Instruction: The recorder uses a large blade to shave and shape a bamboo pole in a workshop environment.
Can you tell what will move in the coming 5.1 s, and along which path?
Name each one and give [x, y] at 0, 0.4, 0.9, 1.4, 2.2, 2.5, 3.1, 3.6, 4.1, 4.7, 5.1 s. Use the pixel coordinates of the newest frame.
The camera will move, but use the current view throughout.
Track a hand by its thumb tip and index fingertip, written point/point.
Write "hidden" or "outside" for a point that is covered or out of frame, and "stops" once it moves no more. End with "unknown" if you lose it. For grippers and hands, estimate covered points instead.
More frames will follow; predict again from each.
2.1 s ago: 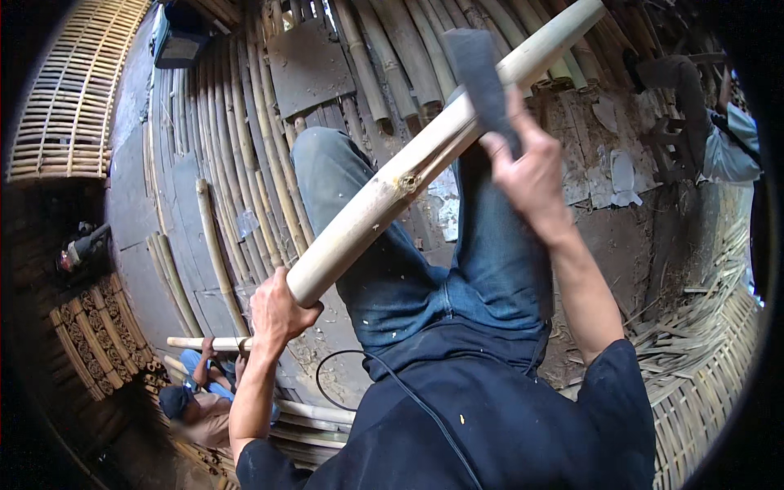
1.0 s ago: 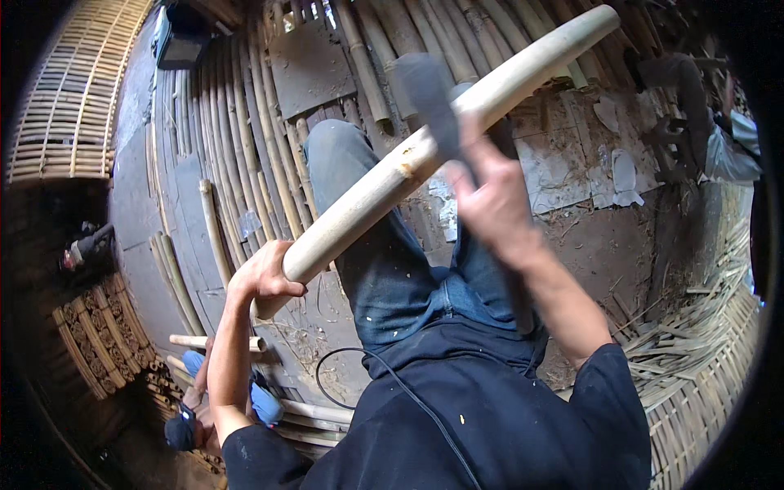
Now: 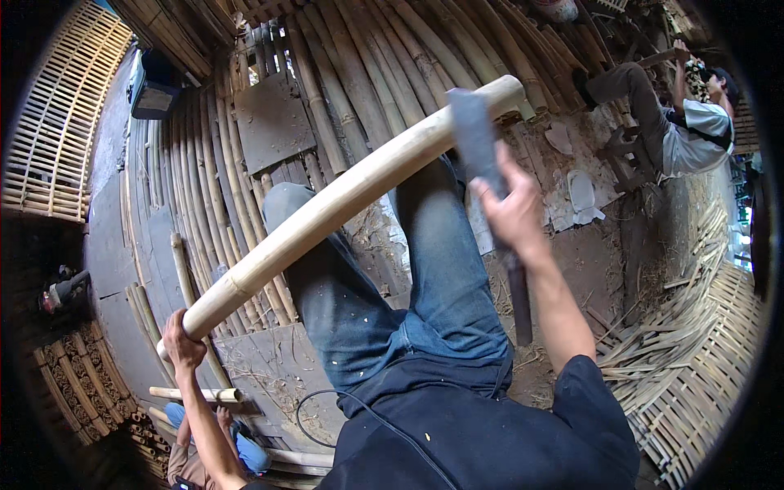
machete with dark handle: [488, 178] [387, 261] [402, 274] [587, 169] [583, 142] [568, 148] [661, 111] [543, 134] [493, 165] [443, 178] [464, 155]
pale shaved bamboo pole: [337, 202] [337, 192] [346, 188] [353, 203] [359, 191] [357, 178] [345, 179] [352, 209] [345, 214] [349, 203] [346, 208]
left hand: [194, 337]/[186, 313] [210, 339]/[200, 312] [212, 331]/[203, 308] [203, 316]/[188, 302] [209, 313]/[194, 303] [220, 313]/[205, 304] [221, 328]/[207, 315] [213, 330]/[199, 312] [202, 326]/[188, 308] [202, 320]/[189, 302] [203, 318]/[190, 302]
right hand: [475, 179]/[497, 137] [394, 281]/[405, 265] [450, 335]/[454, 324] [583, 231]/[583, 235] [579, 170]/[584, 177] [575, 160]/[571, 168] [637, 174]/[625, 171] [530, 194]/[538, 197] [495, 215]/[502, 219] [471, 231]/[489, 238] [467, 194]/[472, 207]

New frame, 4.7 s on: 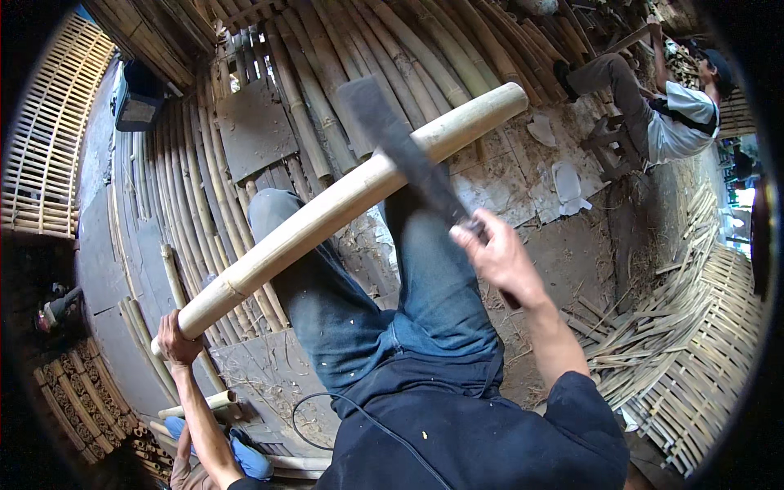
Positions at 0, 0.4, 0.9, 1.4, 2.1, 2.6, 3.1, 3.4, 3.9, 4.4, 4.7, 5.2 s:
machete with dark handle: [423, 178] [444, 154] [361, 199] [505, 192] [536, 206] [560, 232] [566, 226] [549, 217] [501, 198] [448, 197] [459, 211] [475, 203]
pale shaved bamboo pole: [333, 206] [330, 210] [301, 171] [293, 89] [380, 59] [380, 59] hidden hidden hidden hidden hidden hidden
grooved bamboo pole: hidden hidden hidden hidden hidden [350, 74] [373, 74] [317, 48] [301, 113] [333, 118] [287, 132] [404, 178]
left hand: [193, 329]/[179, 311] [193, 327]/[180, 312] [229, 360]/[217, 334] [292, 201]/[291, 195] [429, 144]/[419, 127] [391, 144]/[374, 144] [377, 130]/[366, 134] [302, 114]/[308, 119] [228, 327]/[256, 282] [343, 360]/[328, 265] [325, 337]/[281, 257] [329, 358]/[328, 291]
right hand: [453, 228]/[472, 235] [448, 193]/[454, 205] [389, 259]/[402, 265] [499, 220]/[496, 230] [525, 232]/[521, 242] [551, 263]/[543, 274] [548, 255]/[541, 263] [542, 246]/[537, 256] [481, 239]/[490, 240] [434, 255]/[446, 252] [439, 276]/[454, 268] [458, 291]/[471, 269]

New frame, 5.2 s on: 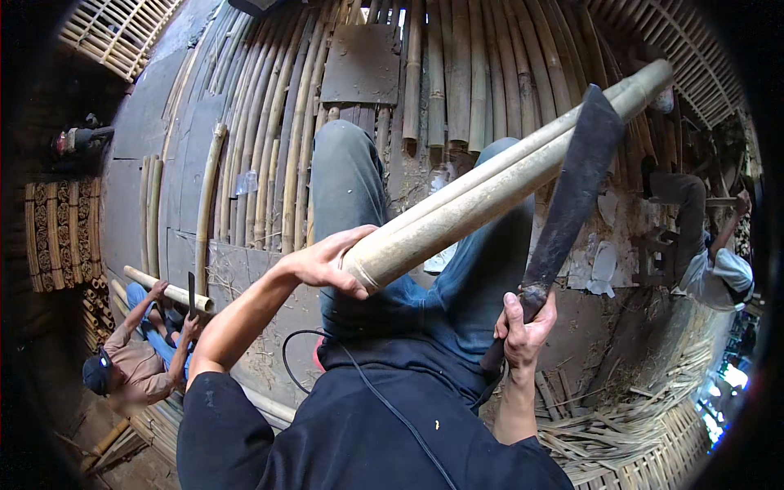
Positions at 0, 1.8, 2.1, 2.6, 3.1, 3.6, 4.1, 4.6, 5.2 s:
machete with dark handle: [559, 227] [425, 195] [465, 189] [340, 247] [326, 261] [371, 270] [353, 274] [380, 227] [369, 197]
grooved bamboo pole: [514, 174] [488, 169] [514, 167] [479, 160] [470, 162] [483, 176] [479, 152] [484, 168] [473, 167]
left hand: [361, 299]/[388, 236] [581, 177]/[592, 148] [597, 159]/[603, 117] [565, 151]/[568, 121] [559, 154]/[563, 123] [580, 163]/[577, 131] [568, 155]/[567, 112] [567, 169]/[570, 140] [556, 165]/[556, 148]
right hand: [509, 294]/[525, 281] [423, 269]/[434, 239] [427, 259]/[439, 233] [365, 284]/[363, 222] [355, 300]/[339, 253] [390, 309]/[387, 268] [421, 349]/[418, 334] [391, 282]/[397, 246] [373, 236]/[391, 176]

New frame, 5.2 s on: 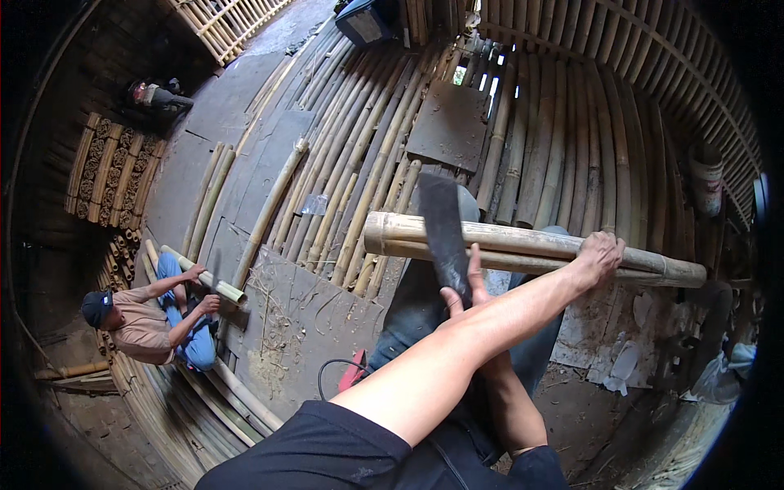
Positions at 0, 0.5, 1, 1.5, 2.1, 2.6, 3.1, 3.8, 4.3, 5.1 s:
machete with dark handle: [450, 260] [374, 302] [413, 279] [412, 282] [433, 277] [412, 285] [383, 308] [395, 299] [381, 305] [369, 303]
grooved bamboo pole: [537, 251] [533, 256] [533, 254] [527, 254] [530, 254] [528, 255] [529, 262] [534, 271] [529, 267] [538, 257]
left hand: [608, 264]/[612, 248] [613, 264]/[611, 243] [608, 265]/[608, 219] [606, 259]/[602, 221] [606, 260]/[602, 221] [609, 251]/[608, 214] [614, 234]/[611, 218] [621, 249]/[617, 224] [620, 251]/[617, 216] [582, 273]/[577, 239]
right hand: [443, 295]/[473, 247] [383, 342]/[378, 294] [418, 325]/[432, 278] [422, 310]/[435, 268] [427, 317]/[439, 275] [409, 328]/[415, 292] [596, 221]/[602, 213] [411, 335]/[421, 288] [403, 336]/[406, 293] [387, 347]/[393, 302]

